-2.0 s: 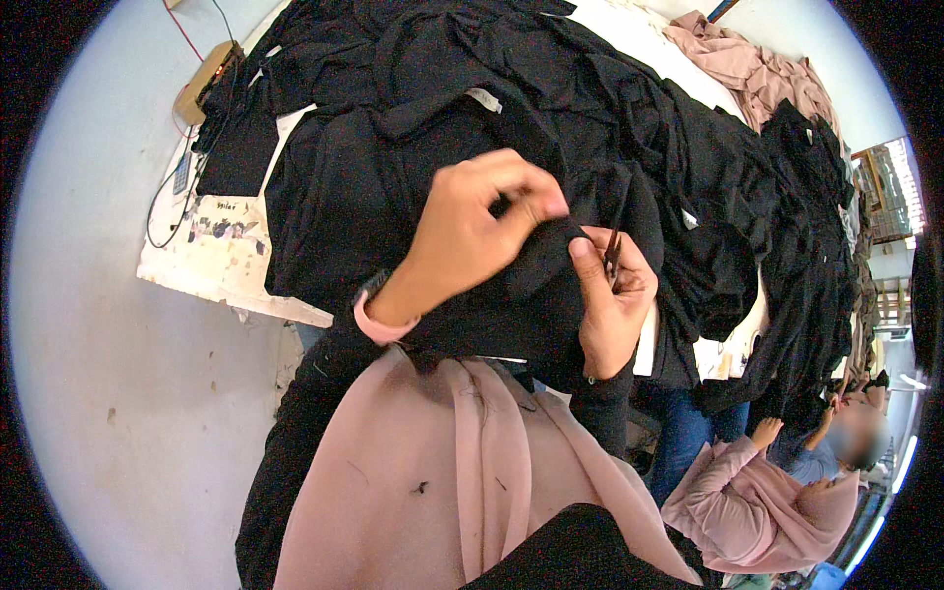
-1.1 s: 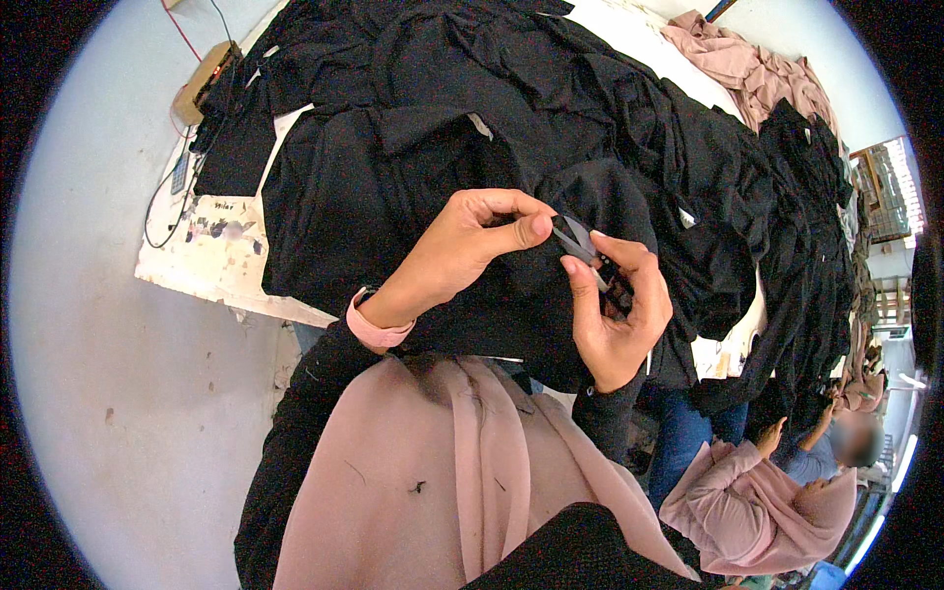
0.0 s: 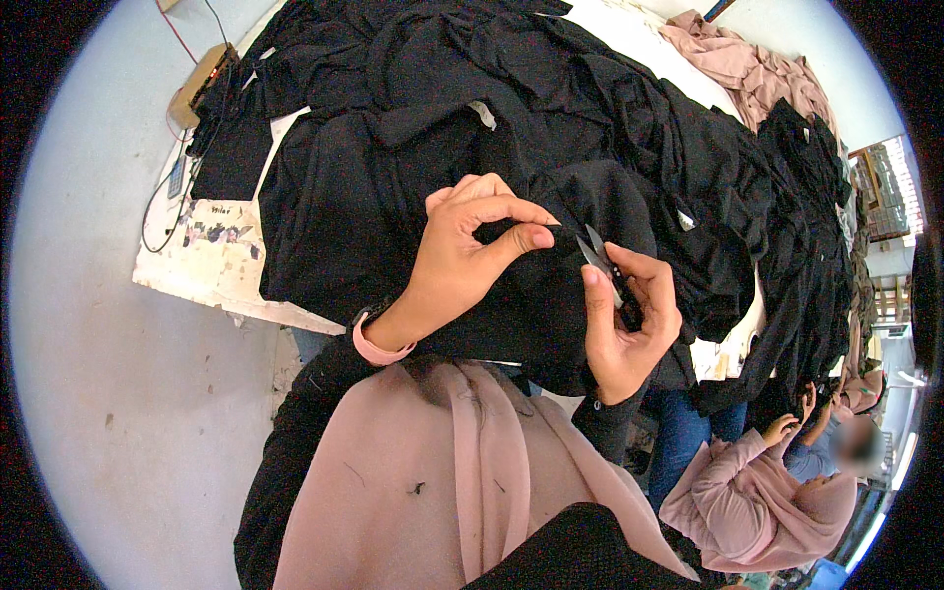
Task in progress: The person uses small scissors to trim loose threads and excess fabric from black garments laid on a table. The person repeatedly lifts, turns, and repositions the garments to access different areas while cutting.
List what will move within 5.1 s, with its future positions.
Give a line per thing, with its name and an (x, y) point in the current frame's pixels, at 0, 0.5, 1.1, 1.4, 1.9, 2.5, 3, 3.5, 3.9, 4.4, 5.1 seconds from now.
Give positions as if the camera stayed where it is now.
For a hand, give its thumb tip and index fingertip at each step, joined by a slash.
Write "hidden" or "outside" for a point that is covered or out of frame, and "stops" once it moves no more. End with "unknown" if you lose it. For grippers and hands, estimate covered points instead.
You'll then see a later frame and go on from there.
small black thread snips: (606, 271) (603, 263) hidden hidden hidden hidden hidden (678, 518) hidden hidden hidden
black shirt: (472, 243) (459, 245) (454, 236) (483, 269) (594, 464) hidden hidden hidden hidden hidden hidden
black shirt: (465, 62) (465, 62) (465, 62) (465, 62) (465, 62) (465, 62) (426, 99) (448, 135) (455, 158) (482, 196) (623, 311)
left hand: (548, 241)/(541, 225) (551, 244)/(558, 220) (377, 208)/(340, 167) (498, 324)/(508, 322) (479, 230)/(494, 203) (461, 166)/(464, 140) (402, 99)/(462, 115) (407, 113)/(431, 125) (475, 285)/(495, 245) (458, 340)/(466, 308) (454, 209)/(494, 147)
right hand: (584, 267)/(607, 256) (577, 254)/(596, 247) (555, 269)/(602, 244) (485, 311)/(532, 281) (638, 544)/(655, 546) (582, 197)/(574, 189) (422, 244)/(405, 249) (664, 560)/(567, 569) (588, 223)/(580, 211) (570, 256)/(583, 234) (787, 323)/(792, 290)

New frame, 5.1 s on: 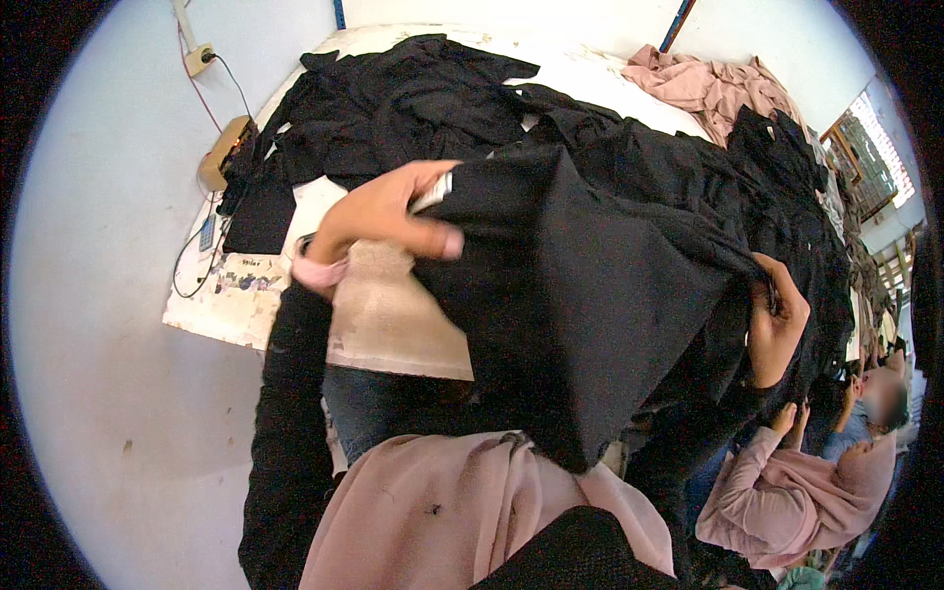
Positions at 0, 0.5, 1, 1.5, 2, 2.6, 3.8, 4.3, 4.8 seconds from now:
small black thread snips: hidden hidden hidden hidden hidden hidden (456, 245) (462, 261) (470, 264)
black shirt: (590, 288) (613, 377) (521, 167) (531, 194) (522, 180) (524, 196) (494, 209) (485, 207) (486, 202)
left hand: (455, 239)/(480, 190) (284, 409)/(326, 338) (396, 116)/(369, 60) (473, 249)/(461, 236) (292, 159)/(291, 137) (311, 143)/(301, 114) (415, 261)/(408, 236) (407, 253)/(398, 247) (406, 287)/(405, 256)
right hand: (761, 289)/(757, 258) (827, 299)/(846, 282) (706, 125)/(725, 109) (486, 231)/(509, 185) (710, 226)/(715, 208) (712, 126)/(723, 118) (422, 239)/(418, 223) (438, 262)/(453, 245) (450, 265)/(463, 250)

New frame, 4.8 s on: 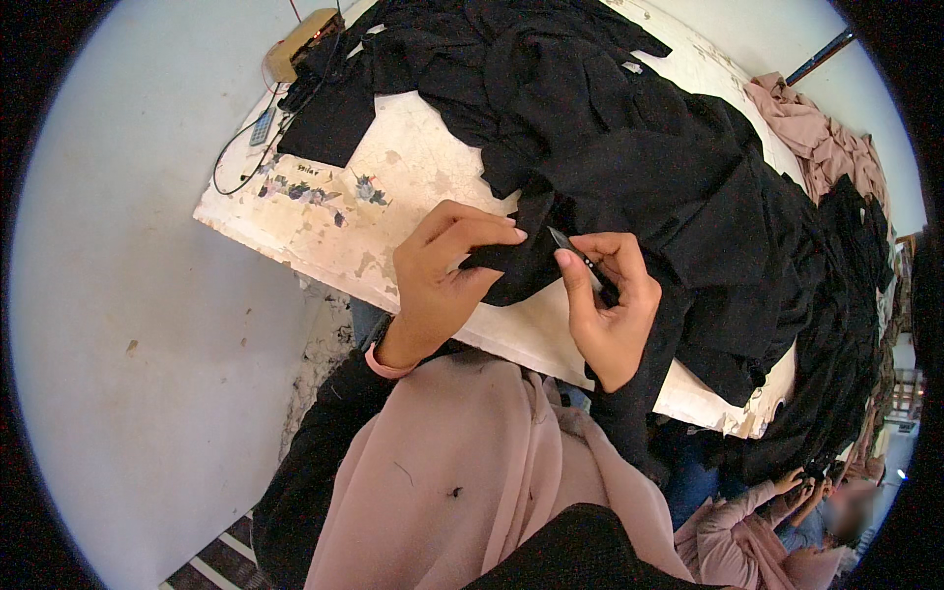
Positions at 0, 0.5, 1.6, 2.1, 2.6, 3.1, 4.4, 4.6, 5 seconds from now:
small black thread snips: (583, 260) (589, 265) (617, 265) (590, 267) (562, 258) (557, 262) (584, 242) (634, 241) (661, 252)
black shirt: (634, 206) (642, 213) (629, 214) (633, 221) (632, 219) (632, 216) (626, 207) (589, 198) (575, 193)
left hand: (499, 258)/(514, 227) (498, 281)/(521, 263) (532, 226)/(540, 223) (541, 267)/(569, 223) (547, 273)/(574, 221) (541, 272)/(570, 218) (530, 217)/(494, 199) (468, 153)/(435, 140) (440, 128)/(437, 74)
right hand: (560, 253)/(579, 240) (568, 253)/(588, 242) (589, 252)/(611, 237) (589, 275)/(599, 252) (580, 276)/(578, 250) (570, 276)/(574, 254) (574, 245)/(589, 224) (601, 243)/(645, 224) (652, 250)/(661, 234)

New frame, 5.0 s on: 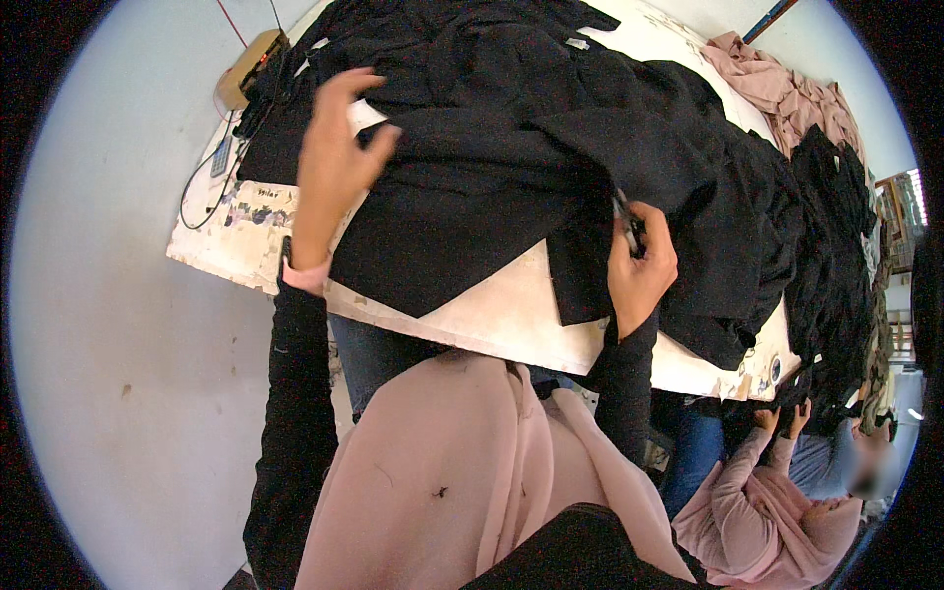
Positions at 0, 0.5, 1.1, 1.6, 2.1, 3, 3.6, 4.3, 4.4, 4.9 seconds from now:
small black thread snips: (628, 224) (637, 218) (614, 214) (574, 232) (566, 239) (535, 231) (807, 242) (691, 299) (689, 297) (682, 286)
black shirt: (531, 177) (558, 163) (550, 164) (503, 161) (535, 174) (521, 179) (555, 206) (525, 199) (519, 204) (533, 219)
left hand: (388, 133)/(376, 80) (524, 157)/(517, 139) (500, 195)/(517, 179) (394, 72)/(357, 52) (474, 197)/(456, 174) (482, 232)/(441, 160) (424, 91)/(432, 83) (347, 243)/(334, 201) (331, 225)/(316, 184) (444, 285)/(432, 204)
right hand: (619, 223)/(626, 206) (601, 191)/(611, 177) (582, 195)/(599, 190) (559, 228)/(577, 228) (545, 231)/(557, 227) (516, 234)/(533, 213) (774, 210)/(742, 177) (691, 282)/(688, 285) (688, 285)/(688, 286) (635, 198)/(654, 198)

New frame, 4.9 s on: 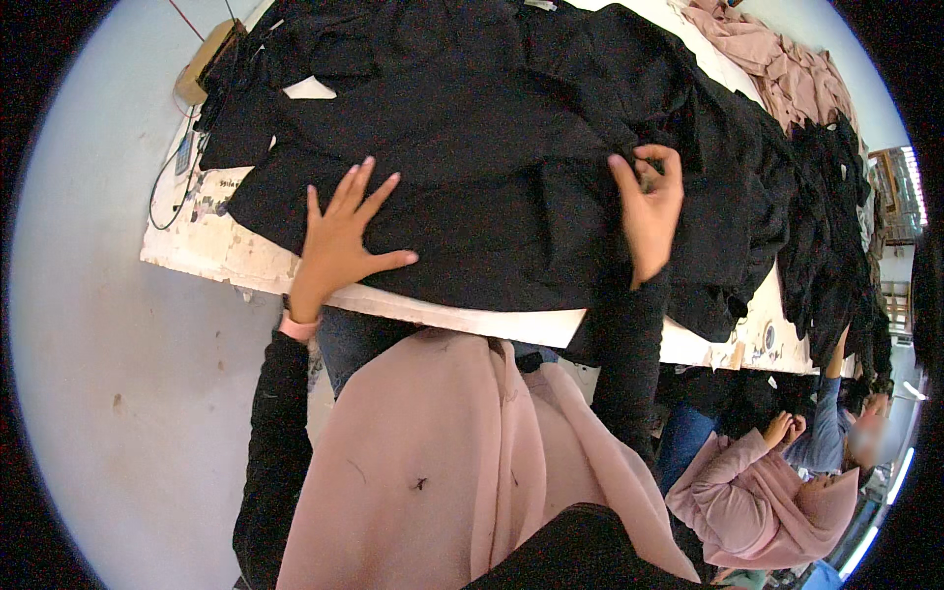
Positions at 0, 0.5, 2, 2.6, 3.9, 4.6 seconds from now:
small black thread snips: (668, 250) (659, 237) (631, 218) (579, 246) (655, 231) (703, 251)
black shirt: (501, 184) (500, 193) (497, 147) (493, 148) (489, 168) (446, 190)
left hand: (413, 260)/(395, 177) (495, 229)/(501, 209) (526, 187)/(523, 187) (531, 198)/(534, 215) (569, 198)/(558, 183) (257, 180)/(240, 171)
right hand: (612, 157)/(634, 156) (634, 209)/(642, 221) (583, 201)/(592, 206) (565, 254)/(587, 242) (643, 217)/(647, 214) (699, 239)/(696, 233)

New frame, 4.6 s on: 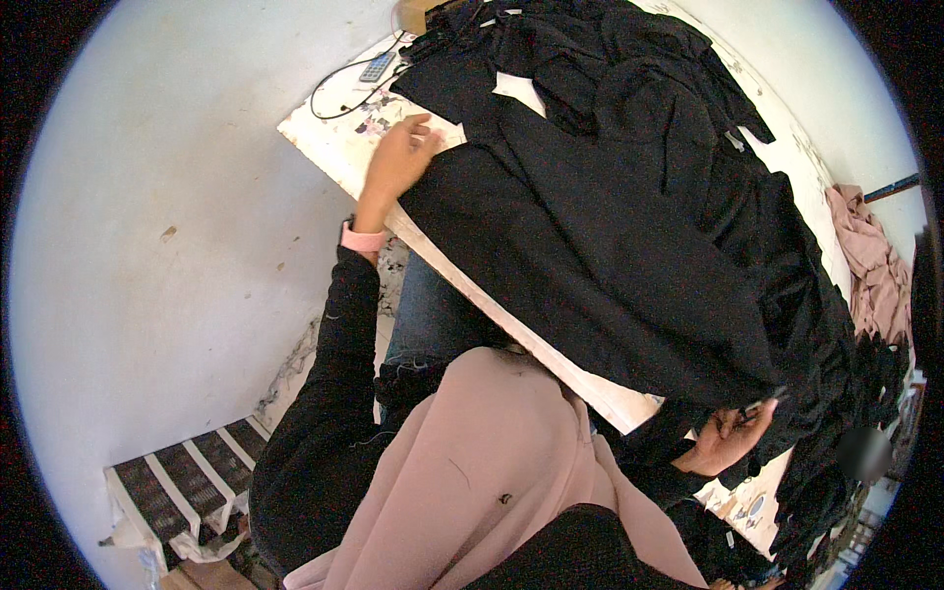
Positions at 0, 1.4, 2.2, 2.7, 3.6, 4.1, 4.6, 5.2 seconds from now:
small black thread snips: (757, 409) hidden (699, 345) (657, 388) (657, 384) (663, 385) (669, 387) (689, 335)
black shirt: (612, 258) (663, 284) (666, 292) (633, 278) (656, 296) (647, 285) (653, 288) (646, 291)
left hand: (442, 138)/(426, 119) (534, 152)/(544, 167) (484, 168)/(520, 173) (483, 115)/(493, 122) (514, 211)/(532, 206) (588, 52)/(584, 71) (534, 152)/(556, 155) (607, 224)/(612, 212)
right hand: (759, 399)/(759, 392) (772, 432)/(785, 435) (661, 319)/(679, 302) (635, 389)/(649, 371) (634, 381)/(647, 365) (641, 379)/(652, 365) (650, 378)/(655, 367) (676, 320)/(660, 319)

